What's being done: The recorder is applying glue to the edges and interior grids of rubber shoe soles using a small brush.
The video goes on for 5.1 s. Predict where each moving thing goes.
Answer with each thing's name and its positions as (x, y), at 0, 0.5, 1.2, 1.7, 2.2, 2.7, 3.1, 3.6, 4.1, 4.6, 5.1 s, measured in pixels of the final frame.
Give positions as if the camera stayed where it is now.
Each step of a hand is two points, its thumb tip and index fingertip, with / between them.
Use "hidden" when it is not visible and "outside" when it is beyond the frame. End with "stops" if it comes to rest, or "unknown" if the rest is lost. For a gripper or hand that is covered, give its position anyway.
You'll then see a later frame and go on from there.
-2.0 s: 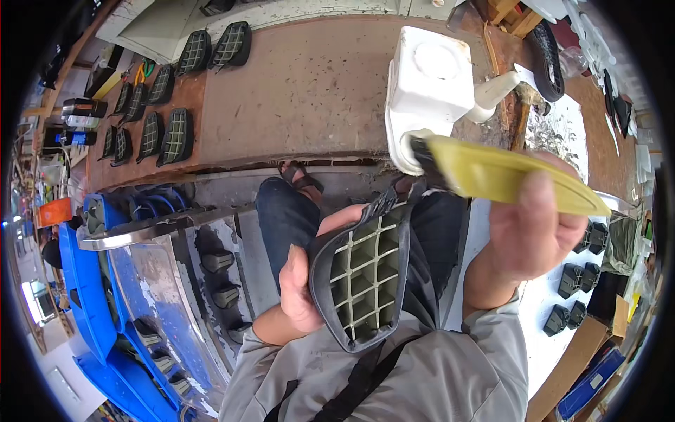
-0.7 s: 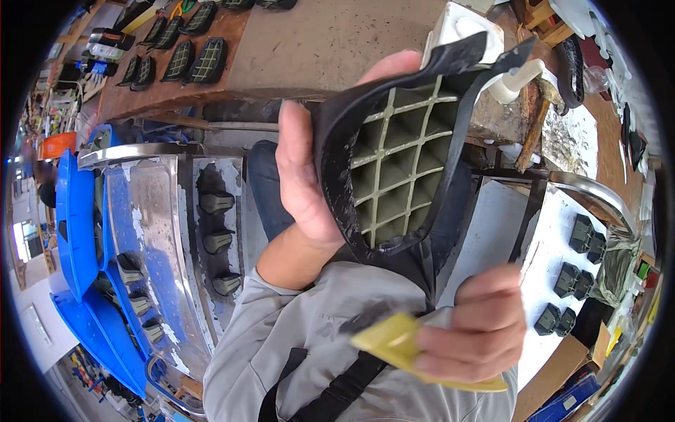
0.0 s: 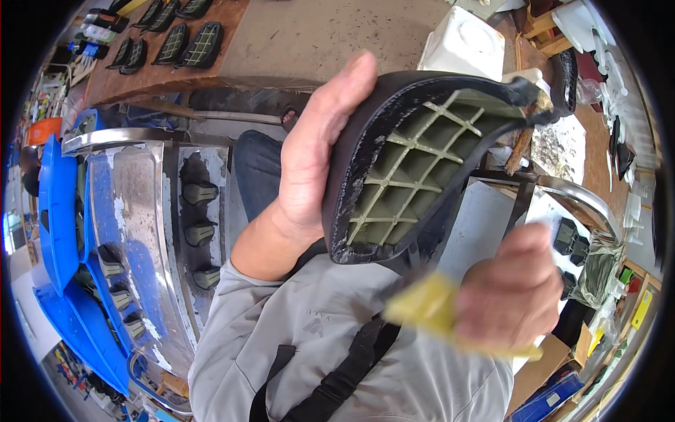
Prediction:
yellow glue brush: (448, 313) (465, 297) (469, 217) (418, 191) (458, 123) (445, 141) (419, 266) (442, 317) (434, 346) (483, 300) (561, 204)
black shoe heel with green grid: (411, 169) (417, 223) (349, 204) (329, 108) (350, 115) (403, 136) (393, 142) (416, 173) (376, 143) (439, 205) (406, 173)
left hand: (327, 68)/(406, 81) (324, 105)/(399, 100) (310, 105)/(374, 134) (285, 147)/(290, 72) (302, 95)/(362, 83) (307, 101)/(399, 86) (249, 156)/(267, 102) (214, 149)/(284, 78) (259, 96)/(371, 66) (255, 167)/(364, 97) (324, 119)/(395, 100)
right hand: (451, 301)/(452, 295) (471, 316)/(463, 322) (436, 220)/(444, 180) (420, 172)/(407, 174) (452, 122)/(451, 117) (425, 163)/(439, 134) (412, 271)/(412, 261) (446, 328)/(436, 334) (432, 340)/(419, 361) (471, 323)/(482, 285) (553, 211)/(574, 194)

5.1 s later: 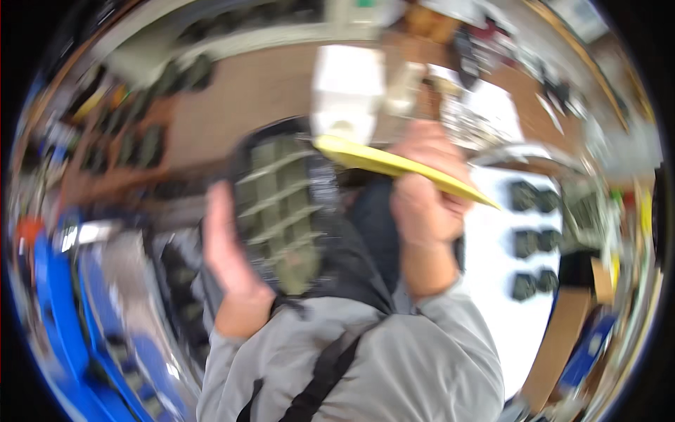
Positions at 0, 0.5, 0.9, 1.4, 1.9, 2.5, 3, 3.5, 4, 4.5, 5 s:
yellow glue brush: (401, 167) (330, 180) (324, 184) (348, 178) (303, 188) (284, 256) (367, 134) (351, 143) (354, 155) (366, 163) (370, 181)
black shoe heel with green grid: (283, 209) (466, 199) (474, 186) stops
black shoe heel with green grid: (116, 348) (116, 348) (116, 348) (116, 348) (99, 335) (222, 208) (260, 190) (272, 190) (282, 195) (298, 238) (307, 252)
left hand: (207, 195)/(248, 162) (461, 169)/(476, 190) (451, 160)/(449, 185) (124, 296)/(115, 298) (108, 330)/(99, 339) (176, 223)/(189, 185) (215, 182)/(261, 161) (233, 177)/(266, 162) (231, 176)/(278, 158) (233, 200)/(305, 187) (239, 219)/(299, 193)
right hand: (397, 177)/(410, 150) (334, 201)/(340, 183) (333, 209)/(336, 195) (348, 176)/(344, 166) (298, 178)/(295, 177) (275, 247)/(251, 224) (360, 134)/(360, 130) (346, 144)/(344, 135) (351, 158)/(353, 148) (357, 181)/(367, 155) (391, 183)/(395, 164)

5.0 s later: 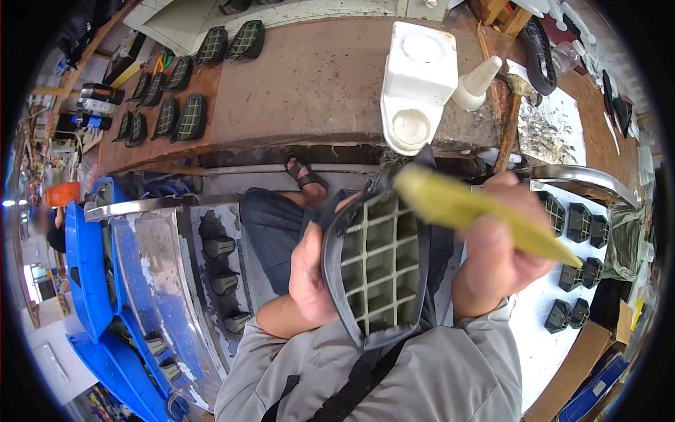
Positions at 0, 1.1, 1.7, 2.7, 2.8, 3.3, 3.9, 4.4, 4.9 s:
yellow glue brush: (477, 213) (390, 373) (363, 338) (408, 399) (422, 402) (488, 336) (404, 191) (443, 143) (441, 144)
black shoe heel with green grid: (378, 264) (323, 265) (260, 298) (296, 360) (304, 394) (277, 327) (325, 181) (314, 151) (330, 158)
left hand: (308, 217)/(378, 192) (233, 195)/(348, 136) (208, 211)/(241, 188) (244, 261)/(289, 244) (235, 284)/(283, 264) (238, 188)/(285, 199) (345, 265)/(277, 125) (270, 159)/(315, 128) (287, 160)/(336, 133)
right hand: (498, 222)/(508, 201) (390, 364)/(381, 366) (378, 368)/(367, 358) (421, 385)/(403, 392) (431, 397)/(416, 406) (493, 338)/(483, 337) (385, 168)/(382, 174) (435, 141)/(435, 132) (435, 147)/(436, 141)

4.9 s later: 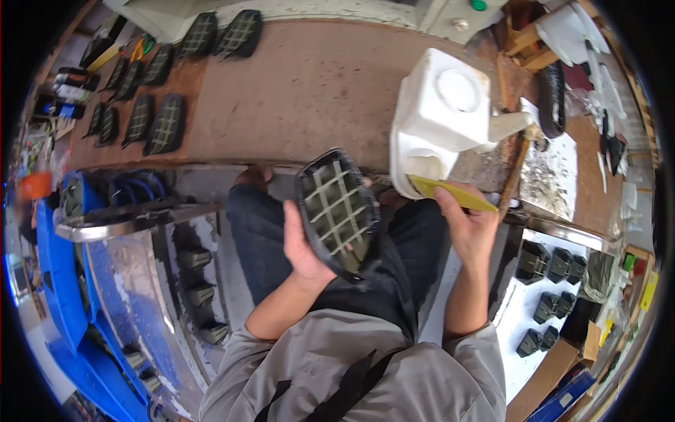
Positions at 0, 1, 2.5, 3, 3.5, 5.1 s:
yellow glue brush: (450, 194) (368, 406) outside (453, 338) (425, 219) (377, 187)
black shoe heel with green grid: (337, 214) (352, 284) (323, 410) (357, 339) (462, 319) hidden
left hand: (281, 198)/(338, 168) (220, 281)/(335, 202) (204, 374)/(212, 369) (253, 289)/(346, 260) (457, 278)/(479, 288) (121, 333)/(126, 344)
right hand: (444, 196)/(445, 189) (373, 401)/(380, 396) outside (434, 349)/(451, 346) (423, 227)/(424, 216) (385, 190)/(378, 177)

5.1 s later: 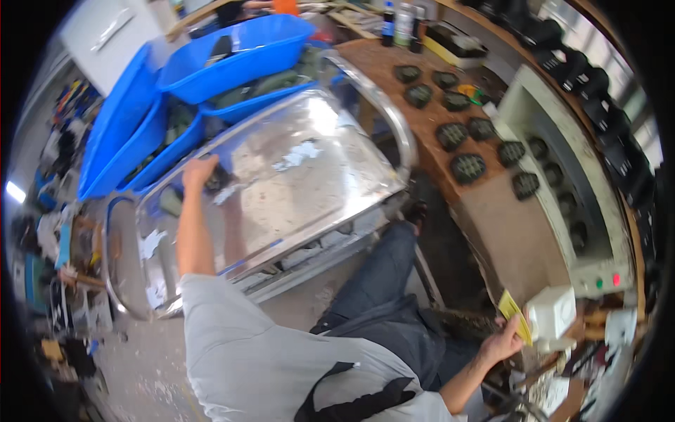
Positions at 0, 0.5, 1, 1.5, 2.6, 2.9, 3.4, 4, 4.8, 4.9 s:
yellow glue brush: (515, 316) (504, 325) (523, 357) (531, 354) (543, 362) (551, 372) (555, 391) (515, 399) (492, 417) (492, 399)
black shoe heel with green grid: (214, 176) (493, 321) (504, 304) (498, 316) (516, 353) (512, 360) (520, 364) (536, 359) (535, 346) (539, 346)
left hand: (221, 154)/(204, 161) (473, 261)/(470, 304) (481, 275)/(495, 279) (486, 282)/(498, 306) (518, 302)/(529, 336) (528, 316)/(522, 341) (531, 325)/(527, 334) (536, 320)/(540, 336) (544, 296)/(562, 318) (545, 296)/(559, 316)
right hand: (519, 321)/(517, 313) (483, 324)/(485, 318) (530, 351)/(520, 345) (529, 349)/(532, 347) (537, 361)/(547, 356) (550, 374)/(558, 368) (554, 396)/(559, 385) (511, 408)/(518, 398) (489, 414)/(494, 409) (491, 413)/(494, 408)

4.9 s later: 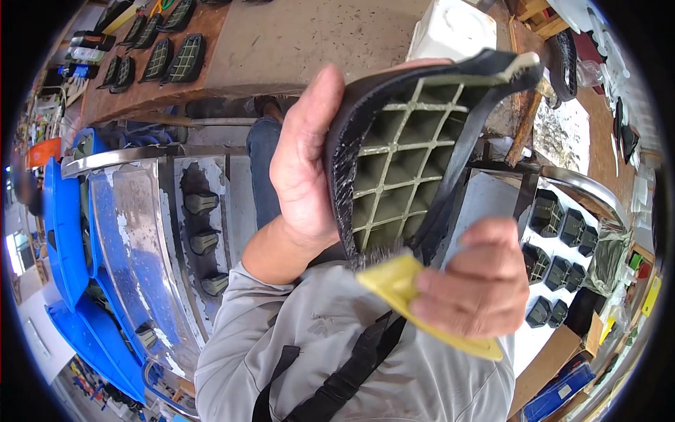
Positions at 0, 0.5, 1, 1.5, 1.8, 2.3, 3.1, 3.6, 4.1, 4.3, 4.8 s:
yellow glue brush: (420, 301) (441, 330) (450, 345) (497, 332) (488, 207) (439, 187) (471, 126) (395, 227) (405, 288) (430, 329) (474, 379)
black shoe heel with green grid: (403, 164) (405, 186) (392, 201) (384, 184) (359, 202) (336, 99) (350, 122) (372, 144) (373, 167) (365, 168) (334, 238)
left hand: (266, 91)/(383, 58) (339, 85)/(384, 77) (384, 81)/(439, 99) (351, 73)/(407, 94) (324, 98)/(379, 117) (291, 146)/(296, 67) (286, 106)/(357, 82) (276, 139)/(372, 101) (219, 173)/(356, 106) (228, 171)/(323, 109) (151, 229)/(220, 154)
right hand: (442, 319)/(427, 324) (459, 323)/(447, 327) (470, 334)/(456, 339) (509, 315)/(502, 312) (459, 202)/(460, 180) (438, 162)/(427, 162) (472, 122)/(468, 122) (392, 233)/(399, 218) (411, 308)/(408, 305) (430, 344)/(420, 336) (470, 383)/(470, 382)

